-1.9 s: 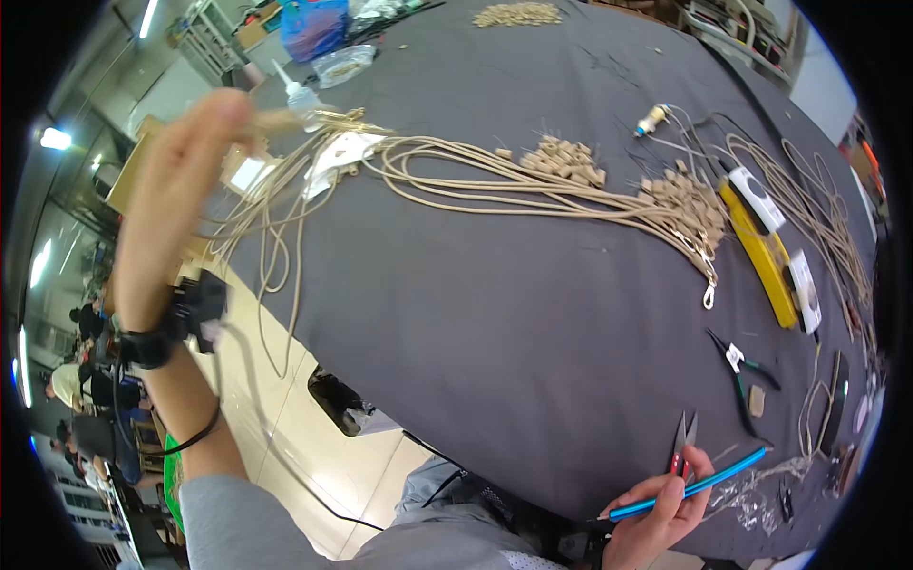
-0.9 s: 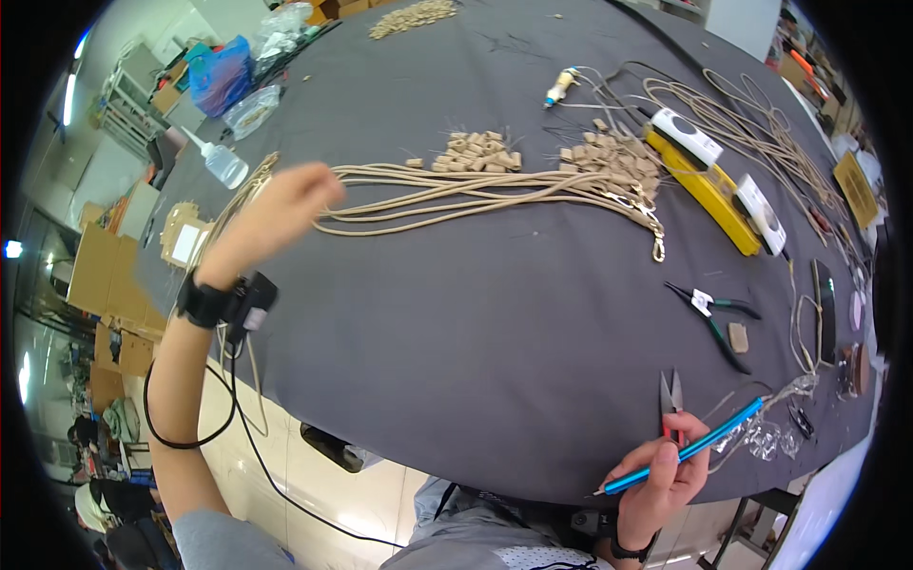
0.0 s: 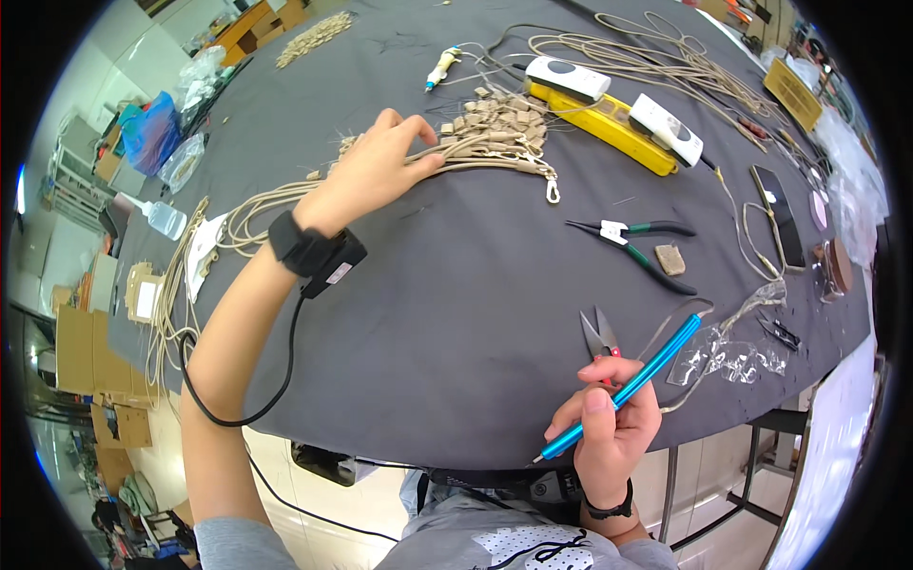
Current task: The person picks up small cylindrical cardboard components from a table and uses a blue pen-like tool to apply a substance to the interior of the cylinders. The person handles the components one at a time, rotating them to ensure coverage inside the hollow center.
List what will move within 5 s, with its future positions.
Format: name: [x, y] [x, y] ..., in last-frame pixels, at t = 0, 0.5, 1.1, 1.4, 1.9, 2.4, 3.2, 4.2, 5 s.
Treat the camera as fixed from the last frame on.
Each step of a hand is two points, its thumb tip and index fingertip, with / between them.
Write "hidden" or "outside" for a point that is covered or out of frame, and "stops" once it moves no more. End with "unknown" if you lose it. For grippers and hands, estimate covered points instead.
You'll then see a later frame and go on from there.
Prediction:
blue pen-like heating tool: [625, 393] [632, 393] [760, 427] [803, 414] [810, 414] [802, 412] [803, 421] [642, 352] [761, 372]
beige cord with metal clasp: [349, 180] [368, 168] [436, 28] outside [674, 63] hidden hidden hidden hidden
beige cord with metal clasp: hidden hidden hidden hidden hidden hidden hidden [403, 264] [284, 119]
left hand: [435, 154]/[422, 145] [476, 132]/[464, 147] outside/[507, 1] outside [716, 47]/[698, 30] [573, 69]/[551, 66] [534, 43]/[512, 48] [548, 279]/[510, 337] [356, 60]/[332, 77]
right hand: [592, 392]/[589, 371] [595, 398]/[597, 370] [737, 416]/[745, 394] [809, 403]/[801, 396] [814, 406]/[811, 396] [812, 403]/[809, 390] [816, 410]/[811, 396] [584, 364]/[613, 292] [765, 354]/[759, 328]

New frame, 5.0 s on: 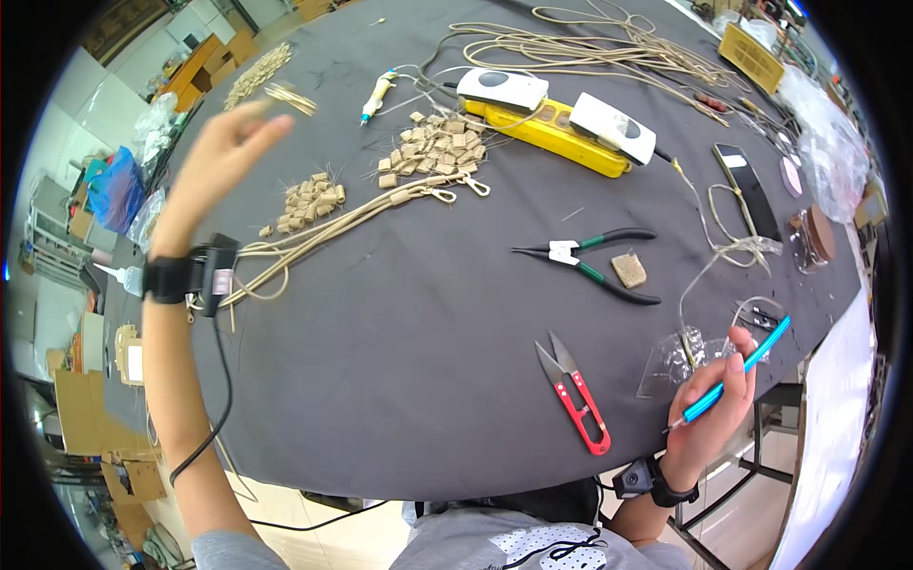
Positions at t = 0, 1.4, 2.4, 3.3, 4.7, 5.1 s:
blue pen-like heating tool: [739, 373] [738, 373] [742, 374] [794, 362] [804, 350] [801, 337]
bundle of beige cords with clasps: [328, 231] [322, 226] [352, 297] outside [569, 60] [569, 60]
pile of small beige cylinders: [308, 202] [308, 202] [308, 202] [308, 202] [326, 196] [333, 240]
left hand: [279, 118]/[261, 138] [389, 215]/[367, 191] [395, 220]/[361, 286] unknown
right hand: [742, 356]/[734, 328] [747, 357]/[734, 333] [750, 356]/[738, 327] [801, 352]/[788, 340] [805, 335]/[808, 315] [802, 327]/[804, 310]

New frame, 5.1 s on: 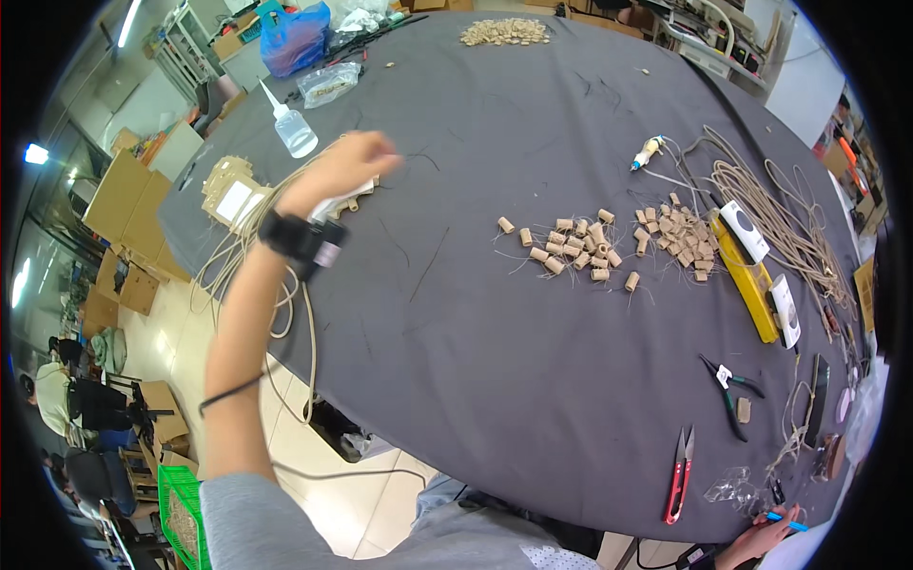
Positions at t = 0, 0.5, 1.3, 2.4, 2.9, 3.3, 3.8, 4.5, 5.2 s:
blue pen-like heating tool: [786, 522] [785, 524] [785, 528] [784, 525] [783, 525] [784, 524] [788, 522] [702, 485] [668, 471]
small stitched beige cylinder: hidden hidden hidden hidden [386, 185] [377, 205] [495, 234] [654, 445] [644, 456]
handful of small beige cylinders: [350, 206] [350, 206] [361, 193] [365, 203] [365, 249] stops
left hand: [406, 169]/[398, 162] [342, 185]/[331, 179] [367, 200]/[350, 188] [382, 184]/[368, 184] [387, 202]/[368, 207] [378, 205]/[362, 209] [487, 239]/[481, 222] [658, 441]/[646, 441] [652, 424]/[632, 448]
right hand: [791, 514]/[798, 504] [785, 514]/[794, 507] [791, 519]/[797, 507] [791, 514]/[795, 505] [792, 515]/[795, 506] [792, 514]/[795, 504] [793, 513]/[796, 502] [675, 482]/[703, 447] [627, 472]/[658, 444]

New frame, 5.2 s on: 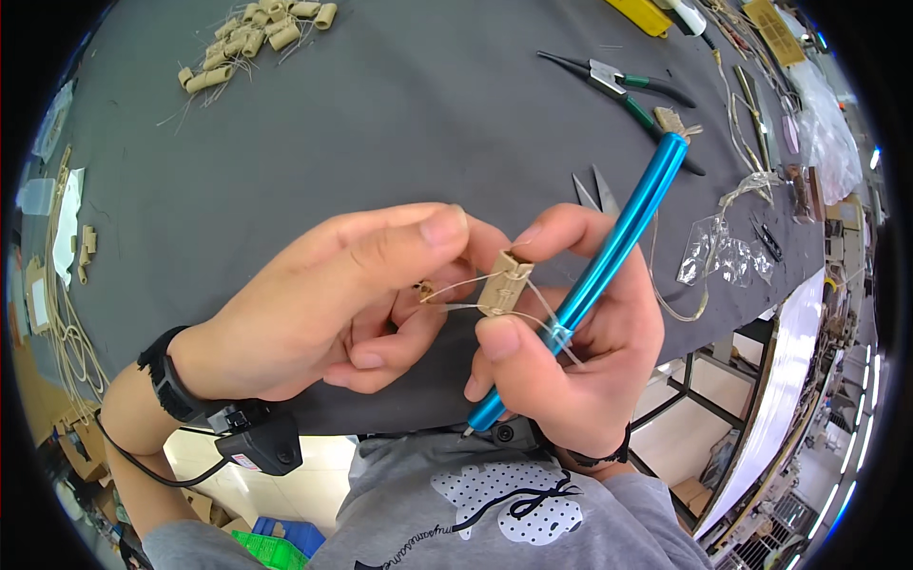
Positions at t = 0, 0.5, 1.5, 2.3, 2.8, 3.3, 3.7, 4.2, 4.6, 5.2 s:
blue pen-like heating tool: [588, 289] [592, 283] [597, 285] [672, 336] [678, 351] [668, 359] [668, 354] [665, 353] [669, 356] [661, 370]
small stitched beige cylinder: [504, 284] [501, 288] [492, 298] [483, 306] stops
left hand: [464, 203]/[478, 270] [472, 222]/[445, 271] [482, 275]/[490, 293] [467, 275]/[475, 322] [458, 292]/[479, 325] [472, 296]/[496, 319] [469, 297]/[492, 316] [466, 297]/[495, 315] [469, 294]/[493, 319] [476, 293]/[493, 318]
right hand: [482, 334]/[532, 236] [478, 344]/[526, 250] [478, 347]/[521, 248] [683, 325]/[648, 254] [760, 394]/[761, 316] [740, 418]/[751, 321] [737, 424]/[752, 325] [736, 428]/[755, 328] [736, 432]/[763, 332] [735, 447]/[766, 345]

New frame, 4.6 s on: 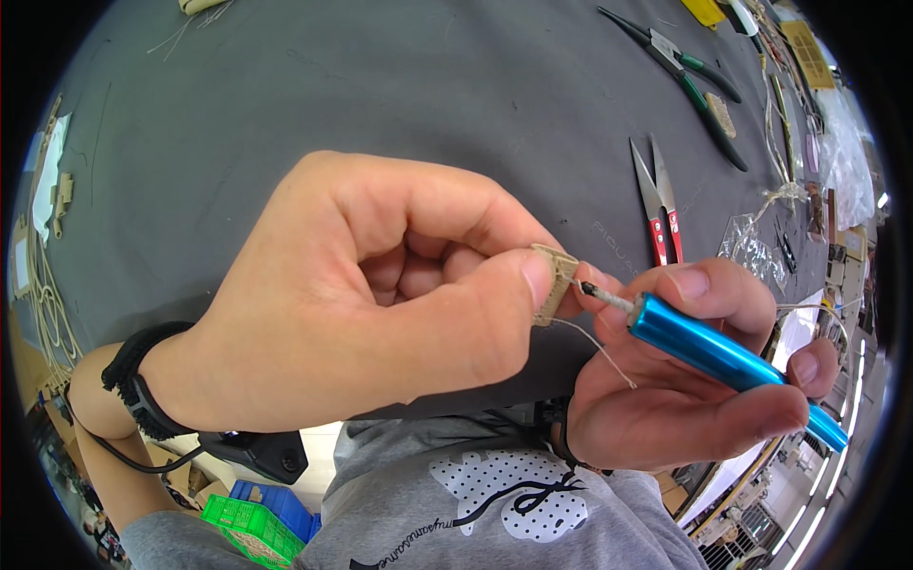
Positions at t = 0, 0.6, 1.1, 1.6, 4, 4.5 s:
blue pen-like heating tool: [728, 361] [717, 374] [717, 371] [720, 369] [716, 372] [735, 341]
right hand: [783, 449]/[823, 348] [780, 465]/[824, 363] [778, 457]/[816, 359] [790, 451]/[822, 363] [777, 454]/[818, 364] [790, 340]/[778, 247]

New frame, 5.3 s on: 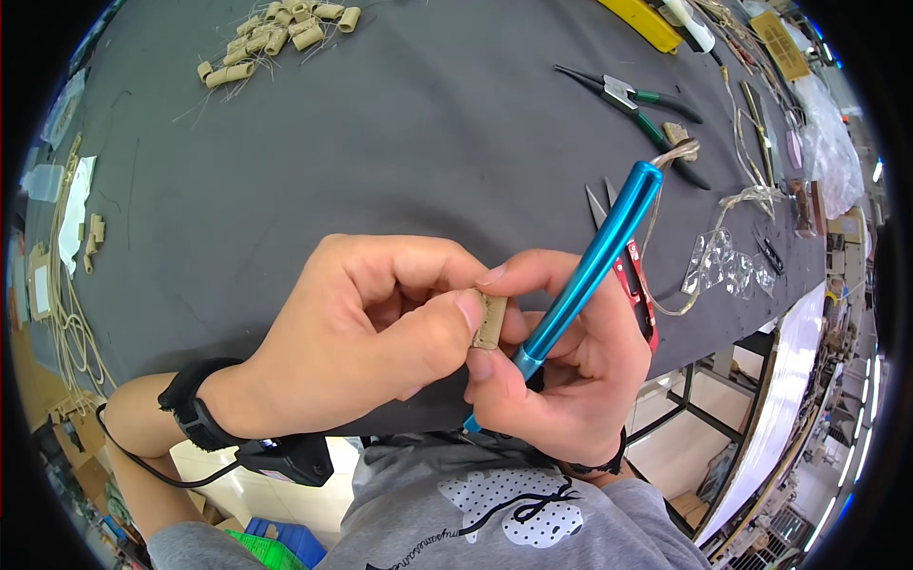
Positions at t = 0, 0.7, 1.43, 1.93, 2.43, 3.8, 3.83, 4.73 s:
blue pen-like heating tool: [573, 295] [606, 304] [614, 309] [614, 305] [628, 314] [690, 354] stops
small stitched beige cylinder: [488, 319] [513, 322] [530, 326] [533, 315] [549, 328] [521, 301] stops
left hand: [485, 294]/[488, 323] [498, 284]/[508, 329] [515, 307]/[530, 329] [505, 288]/[471, 297] [481, 295]/[514, 302] [521, 277]/[487, 316] [521, 277]/[486, 316] [514, 281]/[491, 315]
right hand: [477, 364]/[503, 274] [492, 365]/[523, 271] [512, 367]/[542, 258] [511, 379]/[542, 267] [532, 392]/[560, 261] [765, 392]/[756, 304] [763, 396]/[755, 306] [754, 405]/[766, 311]

